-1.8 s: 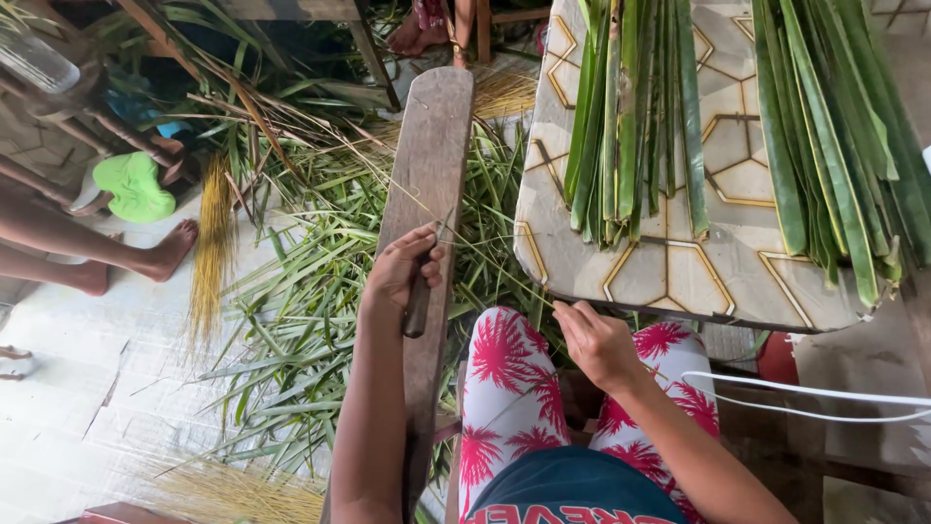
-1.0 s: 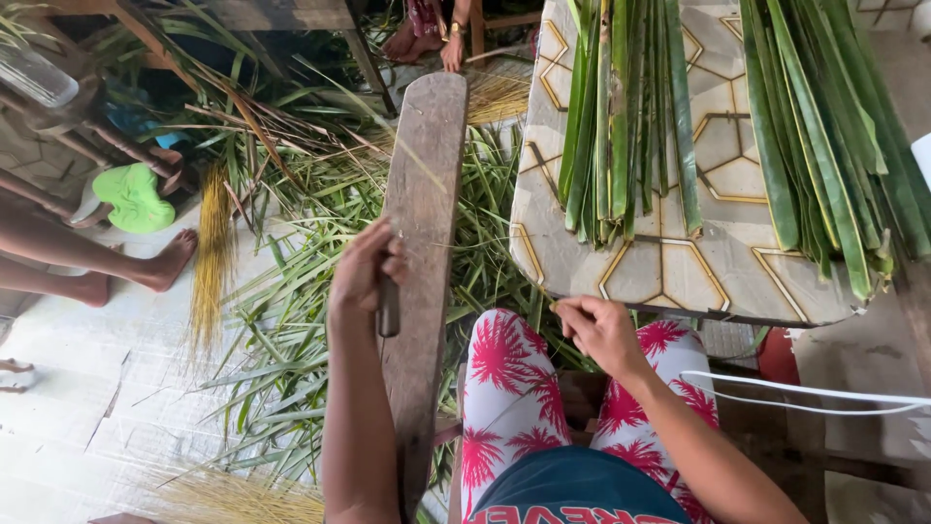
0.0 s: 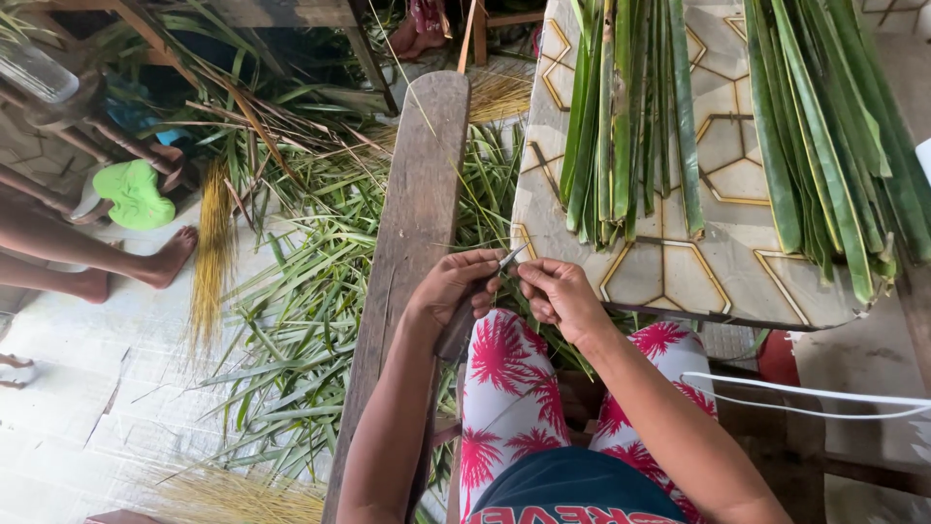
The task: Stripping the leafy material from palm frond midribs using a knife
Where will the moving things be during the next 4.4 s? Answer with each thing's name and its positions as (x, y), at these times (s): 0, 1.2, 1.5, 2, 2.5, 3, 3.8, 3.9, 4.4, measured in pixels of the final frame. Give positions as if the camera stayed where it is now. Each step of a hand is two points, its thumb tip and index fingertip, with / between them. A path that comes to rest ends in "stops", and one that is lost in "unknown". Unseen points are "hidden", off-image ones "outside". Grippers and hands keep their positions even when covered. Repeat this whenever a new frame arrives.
small knife with dark handle: (477, 300) (408, 283) (409, 285) (494, 309) (463, 294) (398, 279) (480, 305) (465, 298) (416, 287)
thin yellow-green palm midrib: (465, 189) (467, 263) (487, 248) (476, 197) (472, 220) (460, 262) (494, 238) (491, 247) (459, 257)
left hand: (495, 264)/(505, 253) (415, 238)/(420, 228) (414, 240)/(419, 224) (516, 275)/(526, 264) (477, 257)/(482, 245) (401, 234)/(405, 218) (500, 270)/(509, 258) (483, 263)/(490, 252) (429, 245)/(437, 233)
right hand: (520, 265)/(515, 272) (571, 351)/(562, 359) (578, 340)/(568, 345) (552, 293)/(544, 298) (560, 329)/(551, 334) (588, 373)/(579, 376) (564, 322)/(548, 328) (565, 333)/(550, 341) (584, 373)/(574, 384)

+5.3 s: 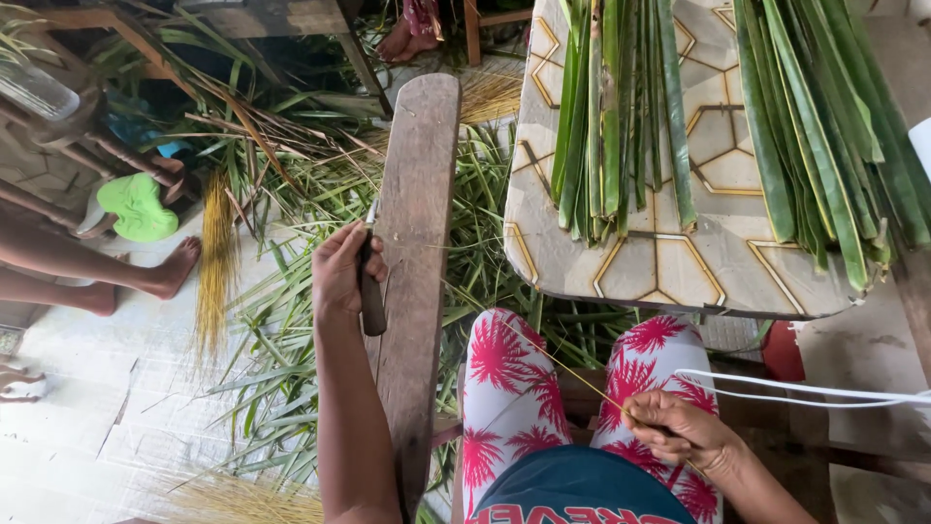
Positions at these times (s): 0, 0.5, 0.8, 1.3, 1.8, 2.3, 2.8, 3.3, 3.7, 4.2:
small knife with dark handle: (367, 268) (361, 271) (396, 282) (387, 280) (326, 269) (384, 282) (486, 327) (452, 269) (489, 294) (483, 293)
thin yellow-green palm midrib: (473, 301) (485, 272) (460, 286) (449, 279) (473, 308) (480, 255) (453, 190) (448, 182) (452, 154) (434, 165)
left hand: (362, 226)/(368, 226) (347, 226)/(360, 232) (392, 230)/(402, 232) (387, 238)/(394, 220) (321, 215)/(335, 208) (394, 240)/(397, 243) (505, 291)/(515, 277) (460, 230)/(466, 213) (506, 263)/(514, 244) (502, 261)/(509, 250)
right hand: (631, 411)/(629, 427) (641, 408)/(634, 418) (615, 402)/(612, 415) (617, 388)/(608, 388) (644, 423)/(635, 431) (592, 371)/(580, 373) (528, 298)/(523, 294) (544, 308)/(535, 307) (526, 256)/(522, 260) (518, 259)/(517, 263)

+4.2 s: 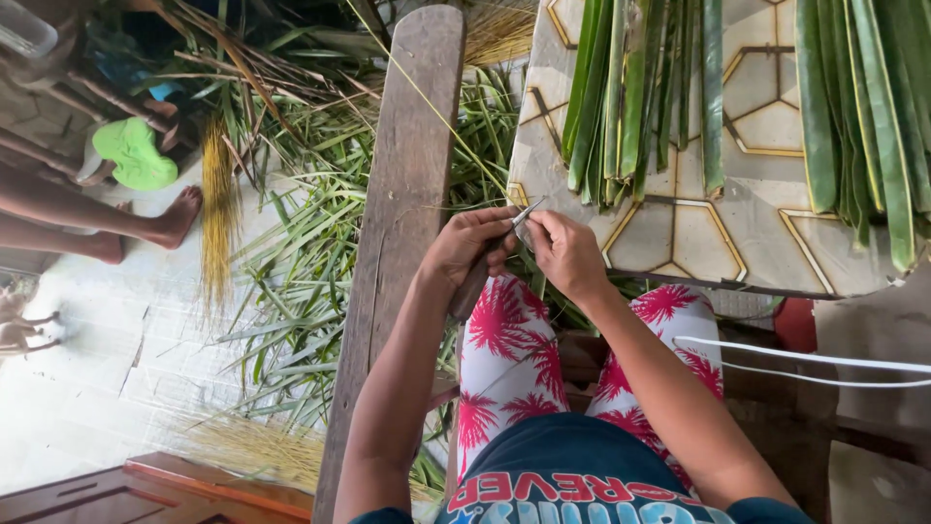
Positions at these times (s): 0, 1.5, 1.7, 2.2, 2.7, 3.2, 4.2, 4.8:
small knife with dark handle: (489, 258) (505, 241) (506, 242) (469, 225) (446, 210) (456, 232) (413, 216) (501, 247)
thin yellow-green palm midrib: (436, 112) (485, 117) (485, 118) (457, 125) (443, 134) (471, 118) (418, 151) (460, 114)
left hand: (510, 224)/(519, 211) (525, 214)/(534, 201) (526, 215)/(535, 204) (483, 191)/(491, 180) (449, 174)/(456, 159) (467, 190)/(478, 178) (413, 172)/(415, 161) (524, 219)/(532, 207)
right hand: (528, 221)/(527, 226) (548, 210)/(539, 224) (548, 208)/(540, 221) (541, 219)/(534, 233) (538, 226)/(534, 243) (547, 220)/(538, 223) (542, 235)/(534, 241) (549, 222)/(542, 220)

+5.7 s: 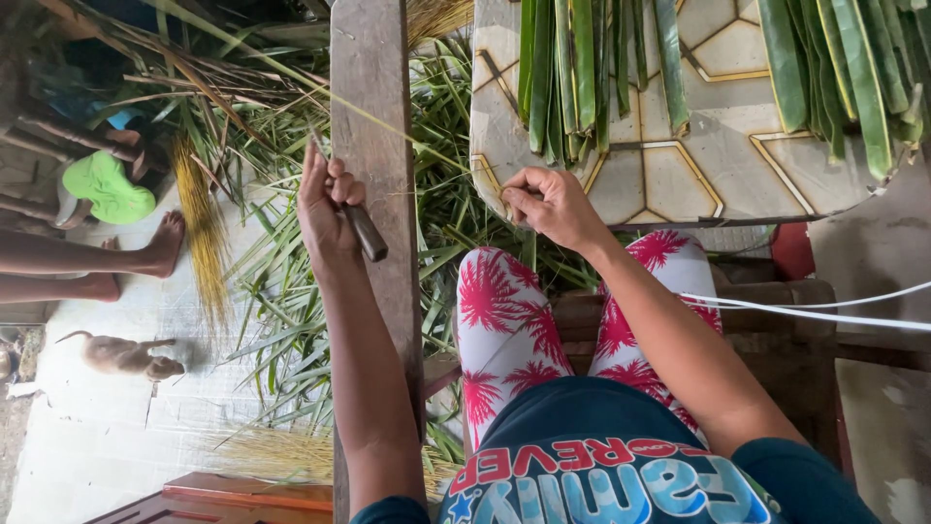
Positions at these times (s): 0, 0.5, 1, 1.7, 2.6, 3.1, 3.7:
small knife with dark handle: (345, 201) (472, 220) (402, 203) (469, 220) (348, 203) (465, 220) (366, 199)
thin yellow-green palm midrib: (349, 106) (402, 87) (359, 127) (386, 98) (356, 120) (365, 93) (362, 96)
left hand: (326, 158)/(323, 139) (486, 187)/(492, 172) (390, 162)/(394, 143) (485, 188)/(491, 174) (330, 160)/(328, 139) (478, 186)/(486, 173) (344, 149)/(347, 141)

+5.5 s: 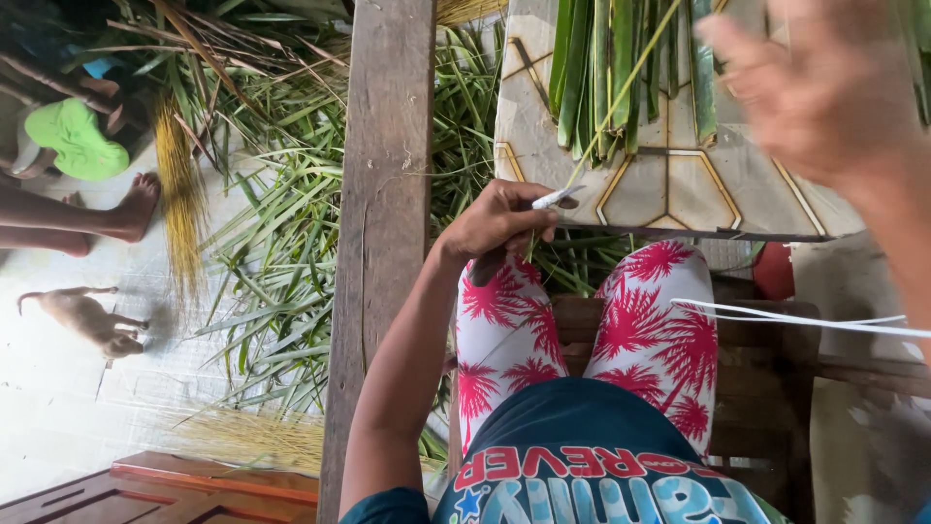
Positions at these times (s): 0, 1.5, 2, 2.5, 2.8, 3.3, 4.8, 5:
small knife with dark handle: (516, 233) (478, 199) (480, 203) (464, 208) (470, 218) (425, 200) (474, 223) (463, 218)
thin yellow-green palm midrib: (626, 90) hidden (634, 388) (566, 234) (558, 242) (546, 266) (579, 261) (572, 258)
left hand: (556, 217)/(574, 208) (481, 163)/(495, 167) (485, 171)/(495, 175) (470, 173)/(482, 156) (484, 182)/(494, 163) (426, 162)/(433, 144) (490, 191)/(500, 174) (481, 186)/(490, 171)

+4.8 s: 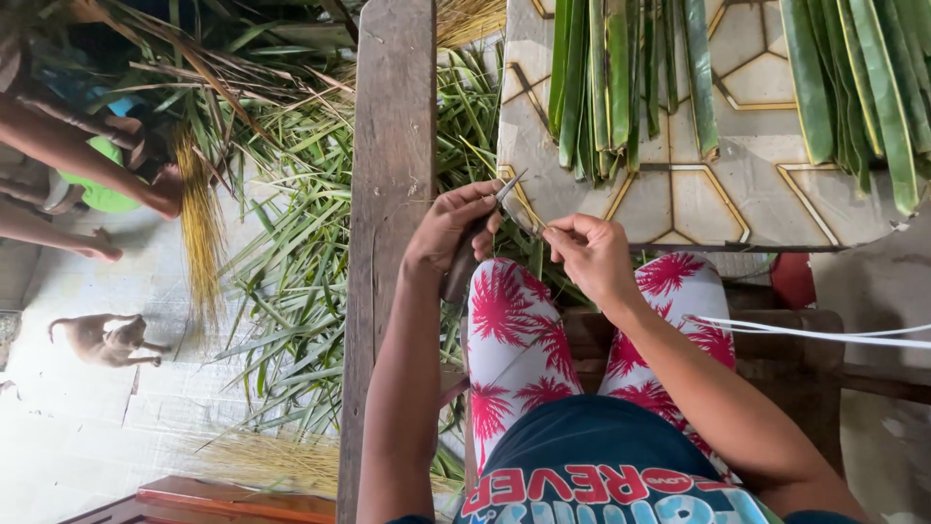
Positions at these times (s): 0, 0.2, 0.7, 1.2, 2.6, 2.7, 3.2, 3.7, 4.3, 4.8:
small knife with dark handle: (476, 233) (465, 229) (445, 231) (459, 232) (476, 243) (479, 239) (439, 221) (481, 238) (428, 224) (422, 254)
thin yellow-green palm midrib: (582, 266) (575, 263) (588, 281) (589, 307) (588, 290) (587, 288) (583, 290) (604, 303) (582, 292) (567, 254)
left hand: (490, 201)/(500, 184) (482, 197)/(490, 181) (453, 190)/(464, 175) (472, 196)/(482, 179) (491, 202)/(501, 185) (498, 205)/(509, 188) (440, 182)/(448, 168) (502, 205)/(513, 192) (433, 187)/(438, 169) (431, 220)/(439, 182)
right hand: (549, 237)/(542, 236) (550, 245)/(542, 247) (563, 252)/(556, 257) (547, 253)/(544, 258) (556, 236)/(549, 242) (551, 232)/(546, 240) (562, 263)/(556, 267) (552, 233)/(548, 238) (568, 274)/(563, 279) (547, 252)/(539, 251)

